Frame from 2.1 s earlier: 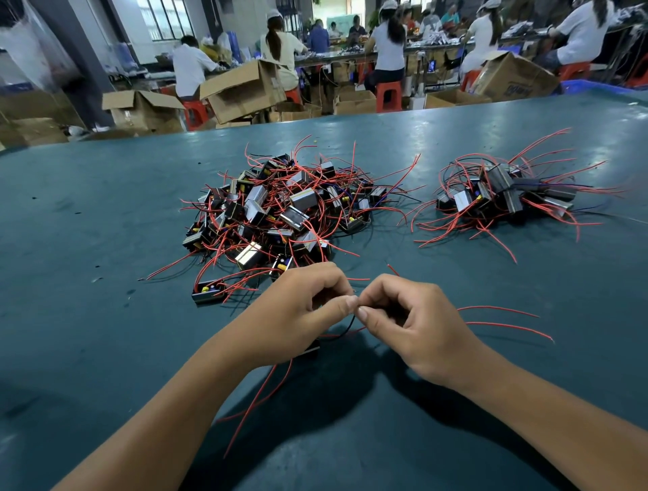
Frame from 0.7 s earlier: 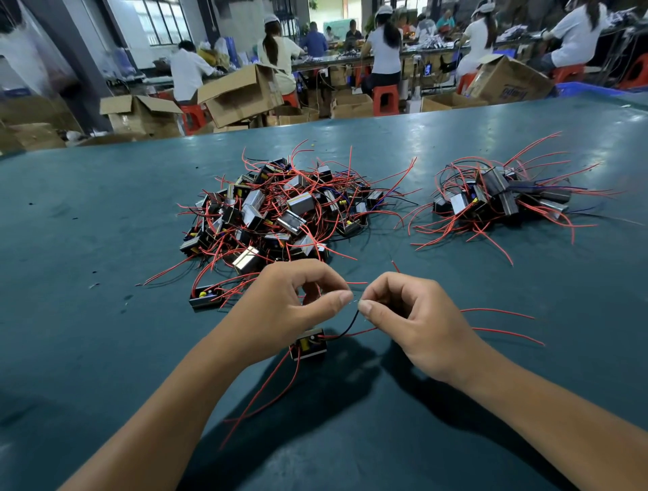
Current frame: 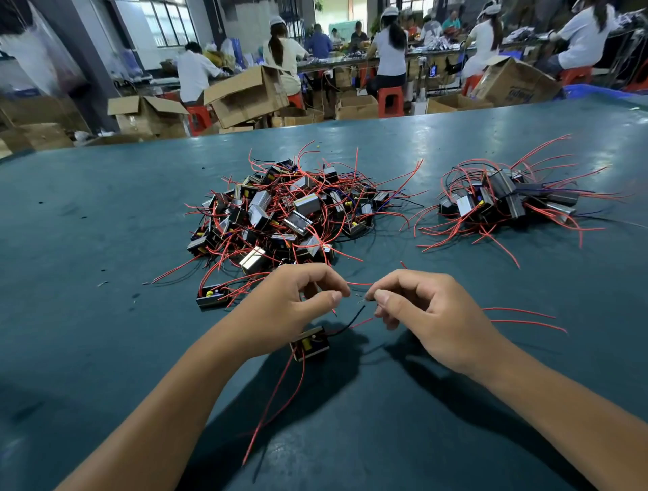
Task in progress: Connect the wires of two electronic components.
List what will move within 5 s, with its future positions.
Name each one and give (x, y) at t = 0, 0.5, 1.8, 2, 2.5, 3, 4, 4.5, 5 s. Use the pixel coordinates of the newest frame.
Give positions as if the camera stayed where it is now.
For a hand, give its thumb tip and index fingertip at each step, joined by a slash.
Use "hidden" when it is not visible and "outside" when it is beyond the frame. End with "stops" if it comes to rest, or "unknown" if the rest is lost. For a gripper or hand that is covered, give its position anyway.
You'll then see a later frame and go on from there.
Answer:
black electronic module with red and black wires: (310, 343) (312, 348) (307, 348) (315, 355) (317, 360) (319, 362) (325, 364) stops
black electronic module with red and black wires: hidden (428, 323) (427, 319) (427, 323) (420, 332) (422, 343) hidden hidden hidden
left hand: (339, 293)/(348, 296) (344, 326)/(349, 316) (340, 314)/(338, 320) (337, 308)/(330, 317) (346, 304)/(340, 305) (349, 295)/(344, 310) (364, 298)/(352, 312) stops
right hand: (379, 294)/(369, 301) (413, 261)/(402, 265) (401, 271)/(399, 288) (405, 271)/(403, 287) (393, 283)/(391, 295) (389, 287)/(383, 297) (369, 289)/(371, 298) (365, 291)/(367, 298) (363, 288)/(365, 290)

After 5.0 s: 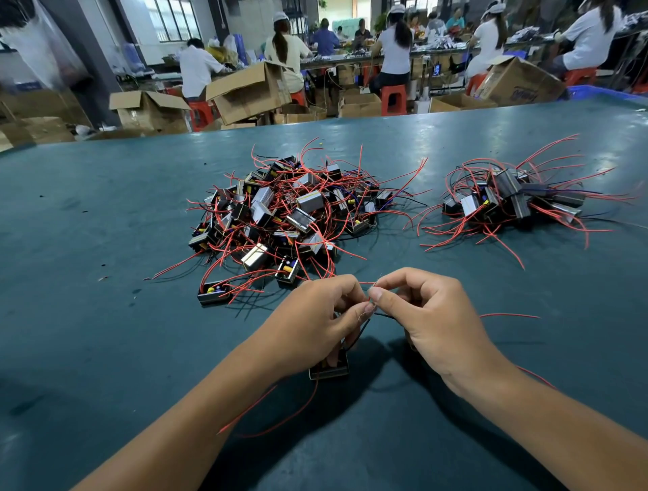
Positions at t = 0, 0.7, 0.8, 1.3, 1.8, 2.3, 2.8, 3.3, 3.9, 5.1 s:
left hand: (369, 302)/(360, 314) (369, 288)/(362, 302) (366, 287)/(357, 305) (352, 306)/(361, 291) (360, 298)/(365, 287) (360, 306)/(360, 299) (365, 300)/(357, 311) (365, 298)/(361, 314) (356, 294)/(358, 316) (358, 316)/(360, 315)
right hand: (367, 288)/(369, 289) (367, 298)/(374, 307) (367, 301)/(372, 309) (366, 304)/(372, 310) (365, 312)/(373, 315) (365, 315)/(369, 319) (363, 319)/(367, 324) (364, 312)/(370, 321) (364, 308)/(374, 317) (363, 326)/(370, 330)

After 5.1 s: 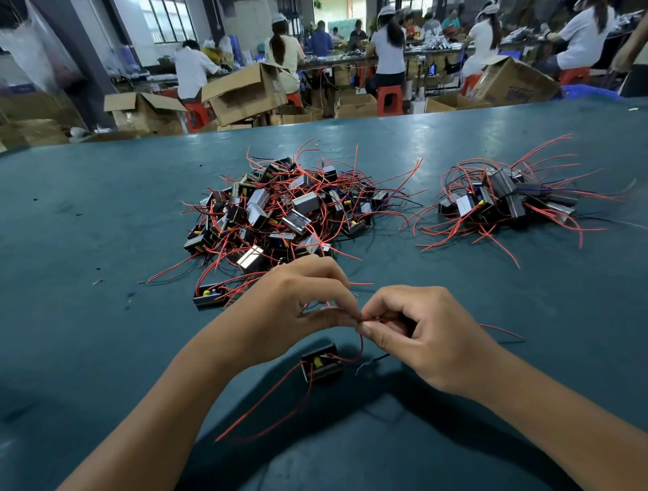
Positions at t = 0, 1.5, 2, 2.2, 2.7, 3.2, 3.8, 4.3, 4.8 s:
left hand: (355, 318)/(357, 317) (359, 295)/(355, 313) (353, 300)/(355, 287) (356, 302)/(364, 286) (355, 305)/(361, 294) (359, 309)/(358, 310) (364, 309)/(358, 316) (366, 303)/(364, 318) (368, 307)/(362, 324)
right hand: (360, 328)/(366, 332) (367, 309)/(369, 319) (370, 306)/(370, 317) (370, 307)/(373, 319) (370, 311)/(372, 323) (366, 317)/(371, 330) (366, 318)/(375, 329) (370, 314)/(375, 323) (370, 316)/(373, 323)

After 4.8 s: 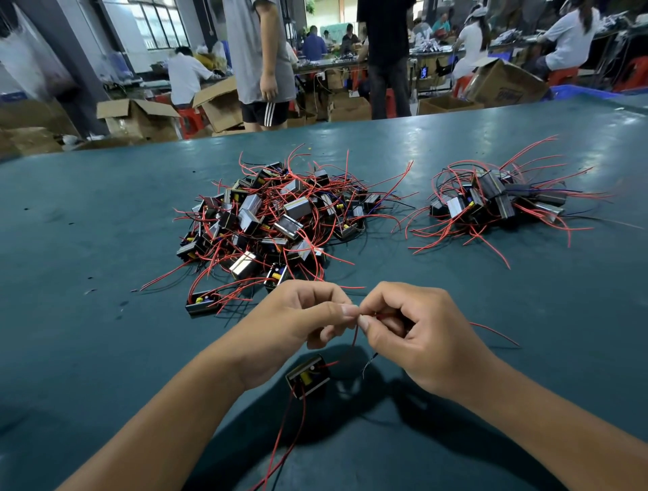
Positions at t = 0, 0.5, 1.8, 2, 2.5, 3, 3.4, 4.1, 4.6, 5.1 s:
black electronic module with red and black wires: (308, 378) (314, 371) (318, 354) (318, 354) (322, 348) (325, 316) (333, 303) (335, 291) stops
black electronic module with red and black wires: hidden hidden hidden (418, 326) (425, 323) (392, 307) (394, 303) (388, 298) (388, 300) (382, 313)
left hand: (358, 311)/(352, 329) (361, 297)/(357, 315) (353, 321)/(342, 328) (345, 323)/(330, 316) (337, 362)/(313, 346) (331, 316)/(328, 326) (337, 297)/(341, 308) (338, 285)/(355, 272) (344, 289)/(357, 272) (343, 280)/(354, 272)
right hand: (360, 321)/(363, 327) (363, 306)/(365, 316) (369, 298)/(373, 301) (381, 280)/(376, 273) (411, 333)/(426, 316) (387, 302)/(391, 318) (391, 294)/(394, 311) (384, 288)/(381, 301) (384, 289)/(376, 285) (361, 312)/(369, 301)

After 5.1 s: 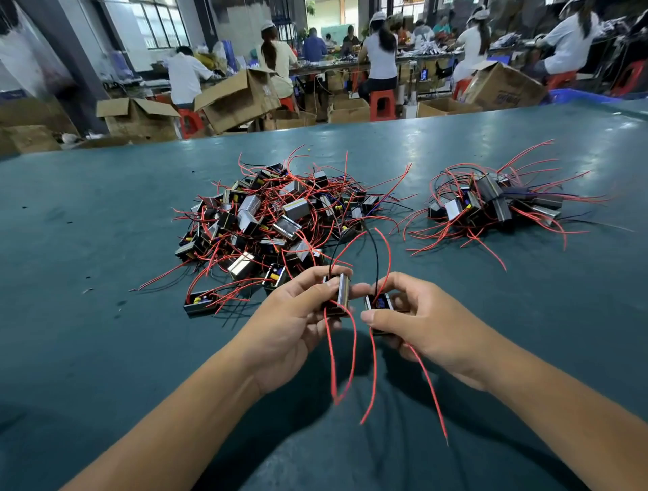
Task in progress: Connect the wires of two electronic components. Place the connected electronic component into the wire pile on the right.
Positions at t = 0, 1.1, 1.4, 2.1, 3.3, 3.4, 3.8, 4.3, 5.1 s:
black electronic module with red and black wires: (336, 295) (346, 303) (351, 305) (345, 305) (337, 309) (335, 310) (317, 323) (310, 324) (365, 301)
black electronic module with red and black wires: (381, 313) (381, 313) (382, 317) (382, 313) (384, 308) (387, 305) (417, 316) (407, 317) (381, 301)
left hand: (342, 280)/(353, 272) (348, 289)/(361, 287) (351, 292)/(357, 293) (348, 290)/(355, 288) (339, 310)/(348, 294) (336, 310)/(345, 295) (322, 314)/(331, 304) (323, 330)/(309, 307) (387, 330)/(358, 312)
right hand: (359, 312)/(367, 301) (351, 316)/(368, 313) (344, 326)/(369, 315) (350, 312)/(369, 317) (385, 303)/(374, 297) (391, 300)/(378, 293) (413, 300)/(404, 304) (393, 296)/(393, 265) (351, 308)/(361, 306)

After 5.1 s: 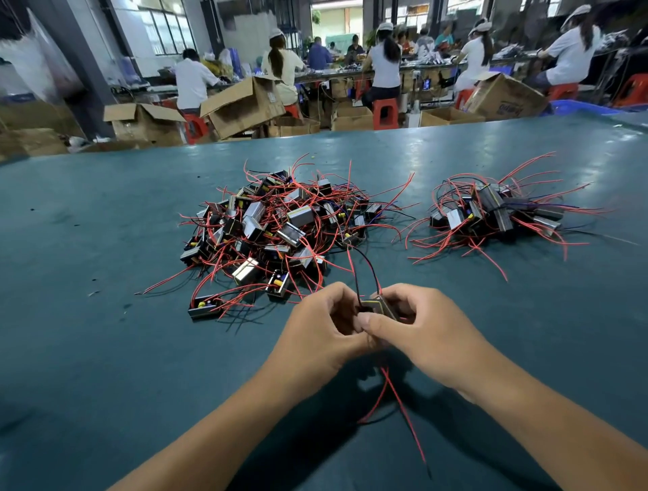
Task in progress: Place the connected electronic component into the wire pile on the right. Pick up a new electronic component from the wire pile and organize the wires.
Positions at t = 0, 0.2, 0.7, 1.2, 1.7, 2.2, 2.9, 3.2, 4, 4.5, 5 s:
black electronic module with red and black wires: (369, 309) (399, 296) (441, 246) (475, 206) stops
black electronic module with red and black wires: (385, 309) (415, 288) (455, 239) (489, 197) stops
black electronic module with purple wires: (374, 212) (374, 212) (374, 212) (374, 212) (361, 211) (369, 172) (326, 299) (324, 300) (327, 294) (323, 298) (338, 304)
black electronic module with red wires and yellow part: hidden hidden hidden hidden hidden (363, 226) (366, 228) (368, 220) (394, 322) (390, 326) (390, 325)
left hand: (390, 338)/(361, 319) (382, 325)/(362, 304) (350, 308)/(350, 309) (346, 306)/(347, 311) (345, 305)/(342, 315) (344, 293)/(341, 294) (338, 299)/(341, 298) (335, 298)/(340, 290) (329, 291)/(335, 284) (324, 293)/(345, 273) (335, 308)/(355, 277)
right hand: (354, 316)/(365, 313) (388, 293)/(403, 299) (487, 195)/(474, 173) (411, 213)/(410, 212) (346, 229)/(360, 217) (360, 187)/(363, 162) (366, 228)/(378, 215) (362, 221)/(374, 220) (387, 331)/(398, 314) (388, 335)/(385, 320) (391, 325)/(387, 317)

